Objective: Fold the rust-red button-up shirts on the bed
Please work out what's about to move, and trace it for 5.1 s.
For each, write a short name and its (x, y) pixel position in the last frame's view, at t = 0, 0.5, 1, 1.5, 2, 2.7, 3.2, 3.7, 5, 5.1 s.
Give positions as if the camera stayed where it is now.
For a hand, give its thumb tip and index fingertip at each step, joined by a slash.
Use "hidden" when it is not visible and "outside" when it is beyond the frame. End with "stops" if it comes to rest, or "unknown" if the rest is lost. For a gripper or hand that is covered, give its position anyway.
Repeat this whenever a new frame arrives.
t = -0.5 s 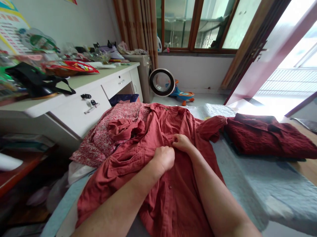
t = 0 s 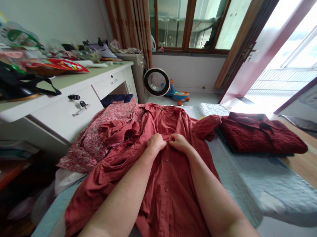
right hand: (171, 143)/(170, 143) (172, 142)/(170, 142) (169, 141)/(167, 141) (169, 141)/(167, 141) (166, 139)/(166, 141) (167, 139)/(167, 140) (169, 140)/(168, 140) (170, 141)/(168, 139) (167, 139)/(166, 136) (167, 139)/(166, 136)

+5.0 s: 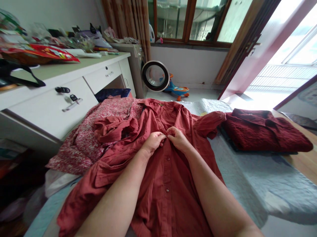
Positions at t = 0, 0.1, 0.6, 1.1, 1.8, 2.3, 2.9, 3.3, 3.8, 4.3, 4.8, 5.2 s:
left hand: (167, 136)/(164, 139) (167, 137)/(164, 139) (164, 131)/(162, 131) (163, 138)/(161, 128) (162, 137)/(163, 129) (162, 132)/(163, 130) (162, 134)/(163, 128) (165, 135)/(164, 129) (167, 132)/(167, 131) (172, 143)/(168, 135) (168, 144)/(173, 133) (175, 143)/(175, 141)
right hand: (168, 136)/(166, 133) (168, 136)/(166, 133) (166, 141)/(164, 139) (171, 134)/(166, 132) (172, 134)/(170, 131) (172, 134)/(169, 132) (174, 133)/(169, 131) (173, 129)/(172, 126) (172, 131)/(171, 131) (173, 128)/(170, 126) (175, 127)/(172, 127) (172, 129)/(170, 128)

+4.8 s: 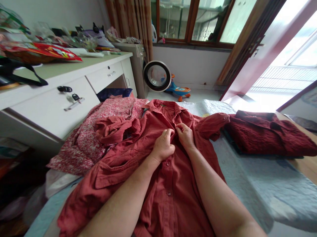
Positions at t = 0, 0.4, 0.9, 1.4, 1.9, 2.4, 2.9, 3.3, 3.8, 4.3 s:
left hand: (170, 145)/(175, 134) (177, 144)/(177, 142) (168, 133)/(166, 135) (166, 138)/(165, 136) (167, 136)/(168, 136) (165, 137)/(165, 137) (167, 135)/(168, 136) stops
right hand: (177, 128)/(174, 128) (174, 130)/(172, 129) (169, 134)/(167, 134) (168, 135)/(166, 135) (170, 135)/(167, 135) (169, 135)/(166, 135) (170, 134)/(168, 134) (171, 131)/(168, 132) (169, 133)/(168, 133) (168, 135)/(166, 134)

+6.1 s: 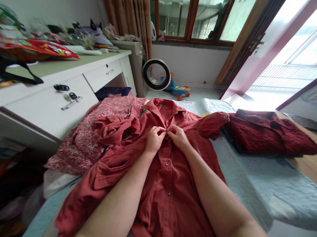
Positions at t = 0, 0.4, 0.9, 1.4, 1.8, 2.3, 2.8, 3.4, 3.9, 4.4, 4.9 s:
left hand: (165, 132)/(166, 132) (167, 133)/(167, 132) (167, 135)/(166, 131) (166, 135)/(164, 131) (167, 136)/(164, 133) (166, 136)/(163, 132) (165, 138)/(163, 133) (166, 136)/(164, 133) (165, 133)/(163, 131) (164, 134)/(160, 127) (162, 136)/(160, 127)
right hand: (167, 132)/(167, 132) (166, 132)/(168, 132) (168, 134)/(168, 131) (168, 133)/(167, 131) (169, 135)/(168, 130) (167, 135)/(168, 131) (167, 135)/(167, 131) (166, 137)/(168, 134) (166, 139)/(166, 133) (174, 131)/(171, 129) (171, 135)/(171, 136)

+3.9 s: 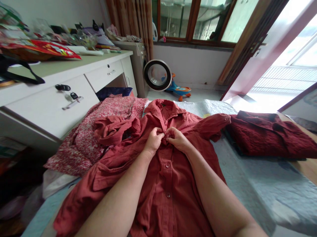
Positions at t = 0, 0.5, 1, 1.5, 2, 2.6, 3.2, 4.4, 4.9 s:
left hand: (165, 134)/(163, 132) (164, 135)/(160, 128) (162, 137)/(160, 128) (160, 134)/(160, 127) (164, 135)/(161, 128) (160, 133)/(161, 131) (166, 130)/(164, 125) (166, 132)/(167, 131) (166, 135)/(169, 133)
right hand: (166, 140)/(167, 134) (174, 133)/(172, 130) (171, 136)/(171, 137) (174, 131)/(174, 132) (167, 136)/(166, 138) (167, 135)/(161, 130) (167, 134)/(165, 133) (171, 131)/(167, 130) (169, 131)/(169, 130)

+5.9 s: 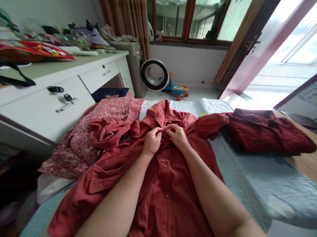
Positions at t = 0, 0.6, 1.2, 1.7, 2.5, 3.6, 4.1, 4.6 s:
left hand: (161, 132)/(164, 131) (164, 134)/(164, 133) (165, 134)/(164, 134) (163, 133)/(162, 135) (164, 133)/(162, 133) (159, 133)/(155, 122) (154, 134)/(154, 119) (159, 131)/(161, 124)
right hand: (165, 130)/(165, 130) (164, 132)/(163, 132) (166, 132)/(165, 132) (164, 134)/(164, 132) (165, 134)/(165, 135) (168, 132)/(166, 133) (175, 129)/(169, 127) (169, 132)/(164, 129)

